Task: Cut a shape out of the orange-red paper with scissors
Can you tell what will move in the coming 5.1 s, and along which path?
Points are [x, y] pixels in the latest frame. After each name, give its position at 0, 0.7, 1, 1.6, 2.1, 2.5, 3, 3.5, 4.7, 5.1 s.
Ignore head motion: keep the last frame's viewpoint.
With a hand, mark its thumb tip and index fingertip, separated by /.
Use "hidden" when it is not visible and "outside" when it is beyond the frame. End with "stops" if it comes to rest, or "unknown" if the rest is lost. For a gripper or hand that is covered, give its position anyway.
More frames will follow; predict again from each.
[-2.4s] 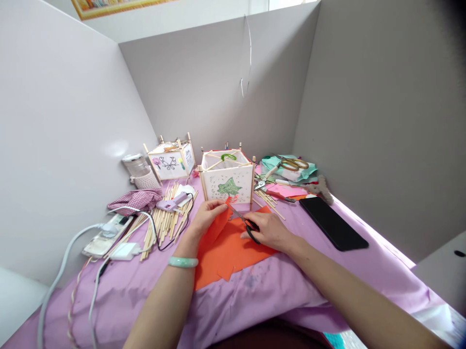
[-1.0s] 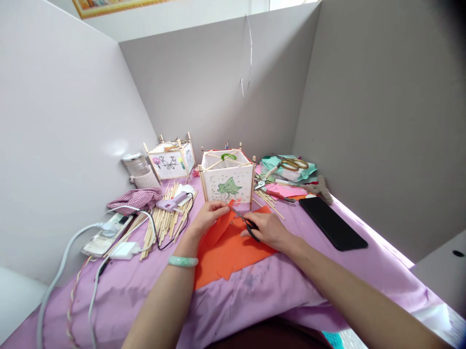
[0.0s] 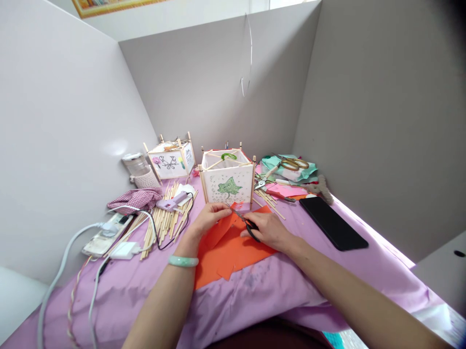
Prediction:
left hand: [232, 212]/[232, 215] [228, 207]/[229, 208] [227, 205]/[228, 207] [228, 206]/[228, 207] [229, 208]/[230, 210] [230, 209]/[230, 213] [232, 211]/[232, 214] [232, 211]/[232, 215] [228, 206]/[230, 207] [229, 208]/[230, 210]

